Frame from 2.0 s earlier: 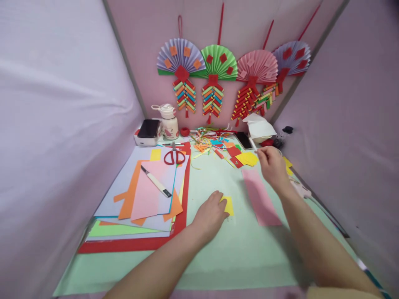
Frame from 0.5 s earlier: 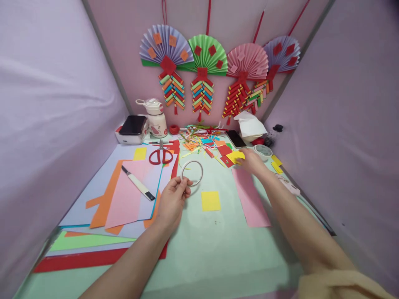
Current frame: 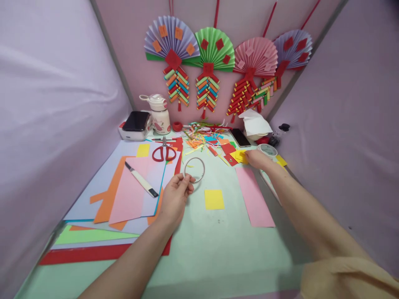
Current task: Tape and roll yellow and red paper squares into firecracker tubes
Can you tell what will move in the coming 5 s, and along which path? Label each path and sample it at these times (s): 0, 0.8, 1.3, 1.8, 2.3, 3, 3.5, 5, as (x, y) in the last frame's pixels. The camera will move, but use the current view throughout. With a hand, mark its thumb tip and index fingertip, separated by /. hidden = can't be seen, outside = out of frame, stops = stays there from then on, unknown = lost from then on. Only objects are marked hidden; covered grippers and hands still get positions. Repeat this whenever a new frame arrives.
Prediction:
thin white tape roll: (195, 170) (192, 169) (194, 170) (195, 171) (194, 171) (195, 170) (198, 172) (213, 185)
yellow paper square: (241, 156) (220, 232) (223, 227) (225, 246) (222, 234) (225, 215) (223, 217) (223, 220)
left hand: (192, 175)/(190, 179) (191, 175)/(189, 179) (192, 176)/(191, 179) (193, 177)/(192, 180) (192, 176)/(191, 179) (193, 176)/(192, 179) (196, 177)/(194, 179) (207, 189)/(208, 185)
right hand: (247, 155)/(247, 157) (246, 225)/(237, 216) (229, 227)/(232, 233) (225, 262)/(224, 232) (235, 240)/(225, 221) (228, 202)/(217, 185) (227, 222)/(217, 216) (226, 186)/(219, 184)

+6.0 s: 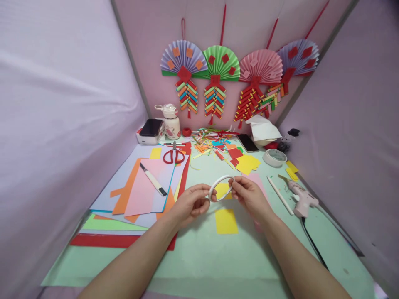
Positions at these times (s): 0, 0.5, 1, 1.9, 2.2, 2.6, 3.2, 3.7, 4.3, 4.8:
thin white tape roll: (221, 188) (214, 181) (216, 181) (221, 196) (220, 196) (219, 197) (218, 190) (204, 189) (204, 190) (209, 187)
left hand: (210, 192)/(214, 194) (206, 185)/(210, 185) (208, 187)/(214, 185) (213, 203)/(222, 205) (212, 201)/(221, 202) (211, 202)/(217, 205) (216, 198)/(222, 196) (214, 202)/(216, 203) (215, 202)/(213, 206) (220, 181)/(216, 185)
right hand: (232, 183)/(230, 183) (222, 189)/(222, 189) (218, 192)/(214, 191) (228, 186)/(228, 187) (227, 186)/(226, 187) (226, 187)/(225, 188) (229, 185)/(227, 181) (220, 195)/(218, 196) (223, 194)/(222, 199) (231, 179)/(230, 183)

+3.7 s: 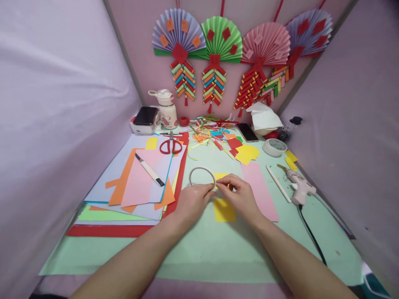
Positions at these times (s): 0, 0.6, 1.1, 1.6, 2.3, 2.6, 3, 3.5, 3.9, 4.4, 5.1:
left hand: (213, 192)/(214, 192) (214, 191)/(212, 195) (219, 170)/(215, 175) (219, 173)/(213, 180) (217, 174)/(211, 179) (215, 173)/(210, 179) (215, 173)/(210, 180) (215, 173)/(210, 179) (215, 174)/(210, 180) (217, 176)/(210, 179) unknown
right hand: (219, 185)/(217, 186) (222, 184)/(221, 188) (230, 169)/(229, 173) (230, 173)/(229, 177) (230, 174)/(229, 178) (230, 174)/(229, 178) (230, 174)/(229, 178) (230, 174)/(229, 178) (229, 174)/(229, 177) (233, 172)/(226, 171) (229, 179)/(221, 180)

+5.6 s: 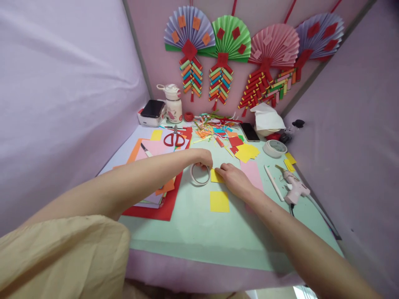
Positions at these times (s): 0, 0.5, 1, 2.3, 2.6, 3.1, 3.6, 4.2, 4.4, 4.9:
thin white tape roll: (200, 174) (199, 174) (199, 173) (206, 182) (207, 181) (205, 180) (208, 183) (208, 183) (207, 183) (195, 173)
yellow paper square: (216, 176) (216, 176) (218, 176) (218, 177) (223, 173) (222, 175) (224, 178) (224, 177) (224, 178) (220, 177)
red-handled scissors: (175, 138) (175, 138) (175, 138) (177, 134) (230, 154) (237, 181) (236, 185) (235, 186) (235, 187) (230, 185)
left hand: (212, 171)/(206, 172) (215, 169)/(211, 167) (218, 168)/(213, 167) (213, 159)/(211, 158) (211, 168)/(211, 168) (211, 168)/(212, 169) (212, 170)/(213, 173) (213, 170)/(214, 173) (213, 170)/(214, 172) (203, 162)/(203, 165)
right hand: (224, 175)/(217, 176) (221, 176)/(215, 174) (230, 176)/(225, 178) (175, 140)/(180, 140) (231, 164)/(230, 153) (242, 185)/(240, 180) (242, 188)/(238, 182) (241, 190)/(238, 186) (241, 190)/(238, 186) (235, 190)/(232, 186)

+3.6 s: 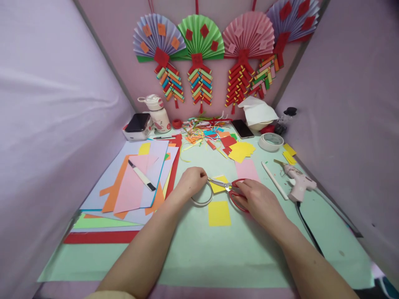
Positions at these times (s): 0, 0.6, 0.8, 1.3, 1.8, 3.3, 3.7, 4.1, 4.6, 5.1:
thin white tape roll: (201, 193) (201, 192) (201, 192) (184, 185) (192, 225) (189, 213) (191, 210) (195, 208) (197, 211) (193, 209)
yellow paper square: (219, 184) (219, 183) (219, 184) (215, 184) (215, 184) (209, 186) stops
red-handled scissors: (233, 189) (232, 191) (232, 192) (226, 191) (213, 161) stops
left hand: (204, 178)/(206, 181) (206, 177)/(207, 180) (205, 177)/(207, 180) (192, 171)/(193, 174) (204, 204)/(208, 206) (198, 191)/(199, 196) (198, 192)/(201, 193) (199, 192)/(202, 189) (202, 195)/(205, 187) (210, 189)/(201, 199)
right hand: (238, 194)/(234, 187) (238, 196)/(234, 191) (238, 196)/(235, 192) (231, 197)/(227, 193) (215, 163)/(218, 161) (206, 194)/(205, 181) (214, 187)/(208, 178) (210, 188)/(207, 194) (209, 191)/(211, 194) (221, 187)/(222, 191)

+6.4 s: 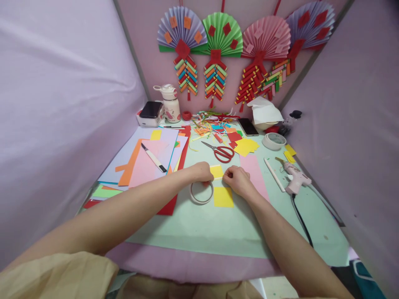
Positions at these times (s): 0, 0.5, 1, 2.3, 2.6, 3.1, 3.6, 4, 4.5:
red-handled scissors: (219, 152) (219, 152) (219, 152) (219, 152) (219, 152) (217, 151) (240, 190) (235, 194) (232, 192)
right hand: (227, 178)/(227, 180) (226, 177)/(227, 179) (232, 179)/(223, 177) (225, 189)/(215, 183) (223, 189)/(214, 183) (217, 153)/(222, 152) (245, 199)/(244, 191) (240, 198)/(239, 192) (238, 198)/(235, 191)

